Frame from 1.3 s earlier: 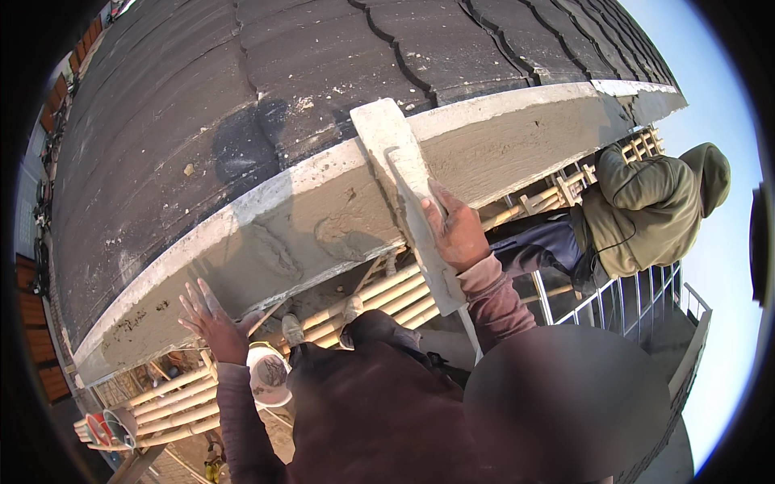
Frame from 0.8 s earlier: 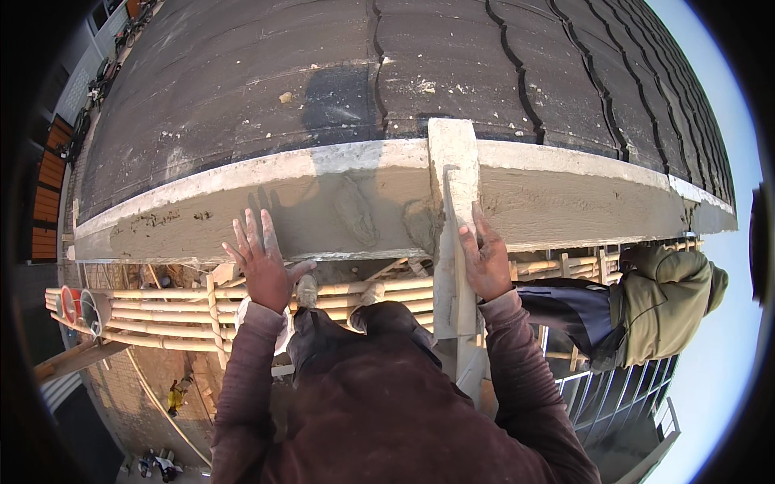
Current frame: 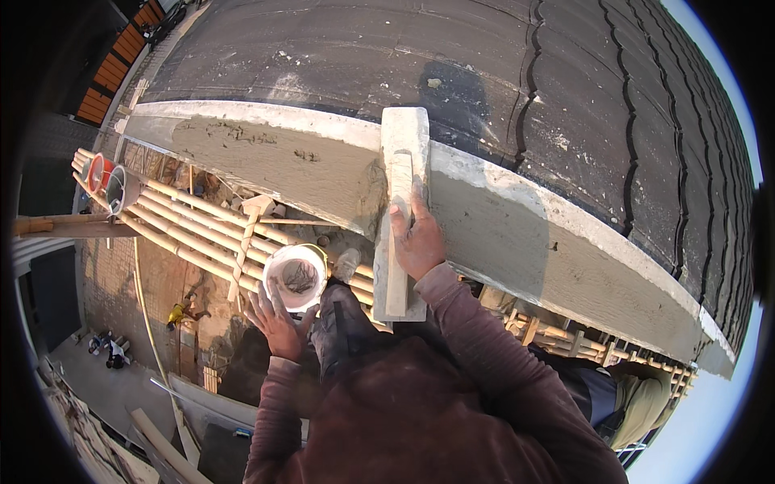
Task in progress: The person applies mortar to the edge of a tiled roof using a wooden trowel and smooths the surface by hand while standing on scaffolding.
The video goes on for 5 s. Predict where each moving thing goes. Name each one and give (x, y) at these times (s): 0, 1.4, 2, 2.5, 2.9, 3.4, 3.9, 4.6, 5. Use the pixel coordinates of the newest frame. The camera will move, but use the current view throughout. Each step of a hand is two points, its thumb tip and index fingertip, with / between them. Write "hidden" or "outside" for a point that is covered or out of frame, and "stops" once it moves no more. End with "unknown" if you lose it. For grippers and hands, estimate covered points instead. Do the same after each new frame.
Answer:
long wooden plastering float: (402, 212) (609, 308) (671, 320) (672, 322) (616, 297) (505, 241) (478, 232) (439, 223) (326, 190)
left hand: (314, 309)/(269, 281) (338, 278)/(318, 243) (359, 278)/(349, 245) (354, 284)/(333, 254) (340, 297)/(315, 270) (493, 301)/(475, 253) (451, 284)/(445, 243) (425, 269)/(408, 220) (318, 228)/(296, 184)
right hand: (395, 209)/(417, 185) (611, 322)/(617, 313) (682, 322)/(679, 324) (685, 323)/(682, 323) (632, 300)/(627, 289) (506, 245)/(504, 233) (526, 283)/(544, 254) (495, 307)/(509, 276) (479, 303)/(492, 271)

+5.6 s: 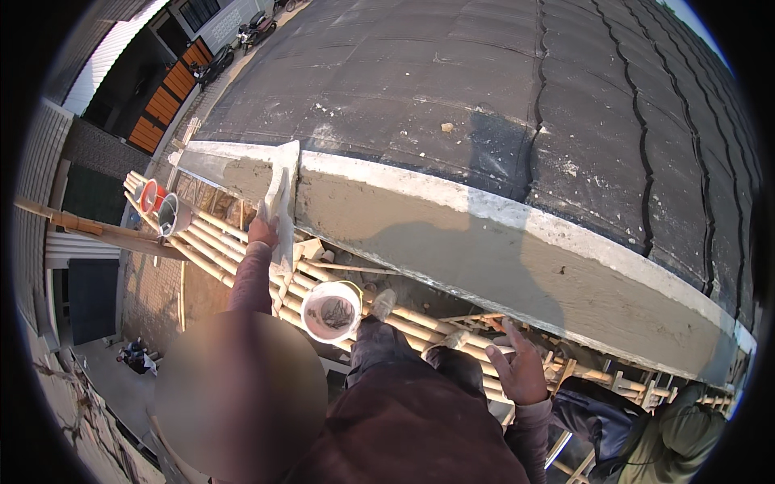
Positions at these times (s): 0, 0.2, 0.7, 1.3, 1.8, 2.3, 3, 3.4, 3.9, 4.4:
long wooden plastering float: (280, 203) (312, 187) (274, 204) (416, 248) (297, 208) (402, 245) (450, 241) (327, 214) (280, 241) (239, 285)
left hand: (275, 215)/(264, 201) (302, 211)/(286, 187) (271, 217)/(258, 200) (395, 273)/(385, 235) (296, 226)/(283, 205) (385, 281)/(368, 247) (419, 272)/(412, 229) (323, 234)/(306, 205) (275, 266)/(258, 251) (247, 310)/(226, 296)
right hand: (489, 351)/(510, 322) (480, 351)/(499, 323) (462, 353)/(479, 324) (443, 345)/(461, 313) (475, 367)/(492, 347) (445, 358)/(460, 338) (458, 368)/(471, 349) (489, 367)/(502, 345) (570, 252)/(579, 239) (562, 251)/(573, 244)

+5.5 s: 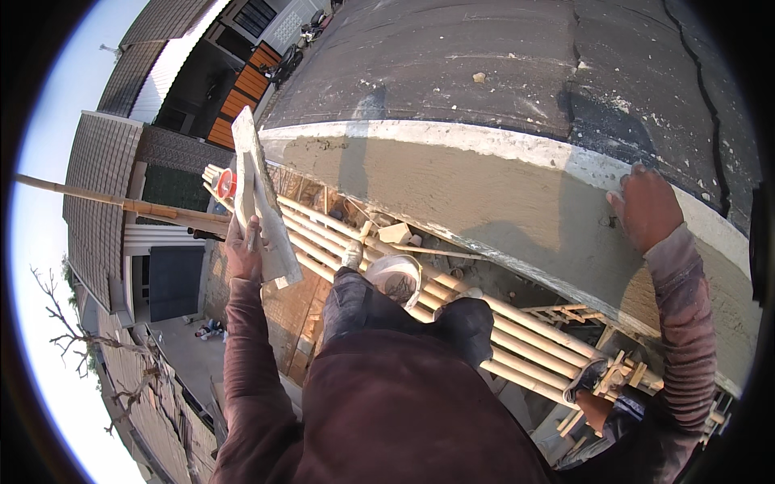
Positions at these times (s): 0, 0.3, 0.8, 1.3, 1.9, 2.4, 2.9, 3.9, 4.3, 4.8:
long wooden plastering float: (258, 196) (280, 156) (313, 149) (358, 130) (457, 183) (424, 158) (462, 187) (470, 185) (403, 173) (458, 398)
left hand: (253, 216)/(249, 207) (267, 176)/(273, 174) (305, 168)/(306, 163) (330, 204)/(340, 173) (292, 241)/(293, 233) (288, 253)/(289, 250) (293, 244)/(291, 244) (307, 231)/(307, 234) (310, 201)/(315, 201) (565, 182)/(586, 181)
right hand: (614, 197)/(631, 194) (618, 187)/(634, 188) (385, 238)/(409, 227) (337, 161)/(376, 159) (449, 194)/(477, 198) (412, 178)/(444, 177) (457, 203)/(484, 210) (461, 199)/(490, 207) (383, 206)/(418, 204) (411, 393)/(426, 409)

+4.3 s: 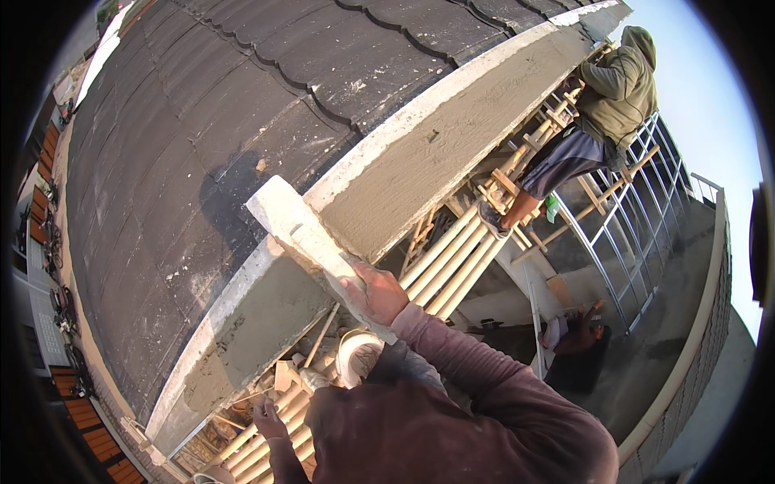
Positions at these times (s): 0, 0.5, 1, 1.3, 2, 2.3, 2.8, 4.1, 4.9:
long wooden plastering float: (323, 257) (498, 289) (502, 288) (500, 283) (503, 127) (459, 136) (317, 262) (255, 334) (306, 260)
left hand: (266, 398)/(266, 395) (398, 146)/(402, 135) (411, 141)/(412, 137) (410, 144)/(411, 139) (323, 367)/(317, 361) (297, 457)/(294, 458) (317, 458)/(315, 456) (320, 467)/(324, 465) (323, 458)/(323, 457)
right hand: (347, 283)/(352, 259) (491, 325)/(504, 315) (496, 319)/(507, 312) (496, 314)/(506, 307) (521, 126)/(525, 125) (470, 130)/(471, 130) (324, 271)/(327, 257) (279, 350)/(272, 325) (315, 271)/(317, 251)

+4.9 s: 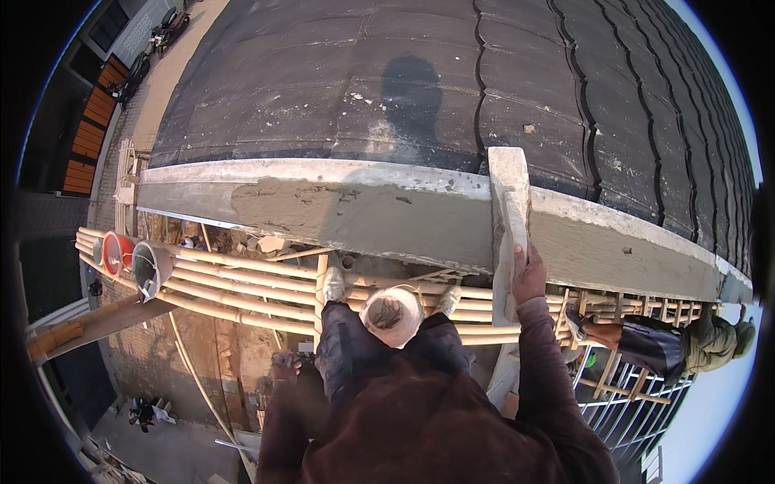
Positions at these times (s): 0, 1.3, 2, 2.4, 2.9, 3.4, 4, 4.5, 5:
long wooden plastering float: (512, 232) (476, 242) (378, 229) (521, 241) (452, 248) (612, 272) (565, 269) (636, 285) (667, 302)
left hand: (288, 353)/(290, 351) (292, 340)/(293, 337) (283, 375)/(284, 375) (277, 340)/(279, 339) (275, 323)/(273, 324) (312, 314)/(311, 315) (314, 308)/(313, 310) (338, 300)/(338, 301) (342, 306)/(339, 304)
right hand: (516, 248)/(522, 235) (481, 284)/(493, 256) (384, 251)/(394, 224) (515, 262)/(532, 246) (440, 280)/(454, 251) (612, 290)/(621, 281) (566, 294)/(572, 275) (638, 300)/(642, 293) (671, 302)/(669, 300)

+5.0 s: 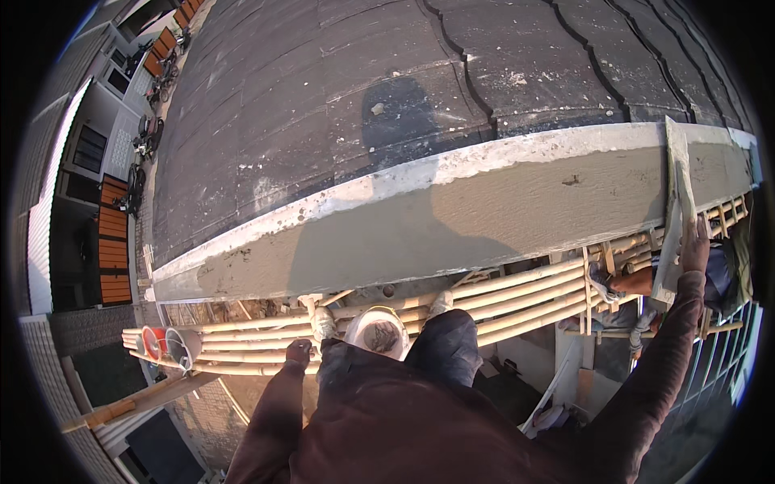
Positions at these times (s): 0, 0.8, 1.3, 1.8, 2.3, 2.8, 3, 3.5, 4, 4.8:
long wooden plastering float: (678, 208) (365, 243) (334, 262) (413, 194) (330, 214) (293, 217) (320, 206) (281, 245) (372, 213) (247, 311)
left hand: (303, 350)/(302, 349) (269, 388)/(273, 389) (280, 389)/(278, 384) (287, 388)/(288, 387) (300, 402)/(302, 403) (296, 405)/(298, 405) (299, 401)/(300, 404) (294, 409)/(296, 407) (298, 398)/(297, 396) (277, 411)/(280, 415)
right hand: (683, 207)/(681, 204) (366, 265)/(381, 245) (354, 282)/(369, 253) (450, 188)/(466, 168) (349, 201)/(365, 183) (298, 205)/(320, 184) (333, 192)/(356, 171) (294, 237)/(304, 218) (399, 233)/(409, 214) (248, 330)/(258, 311)

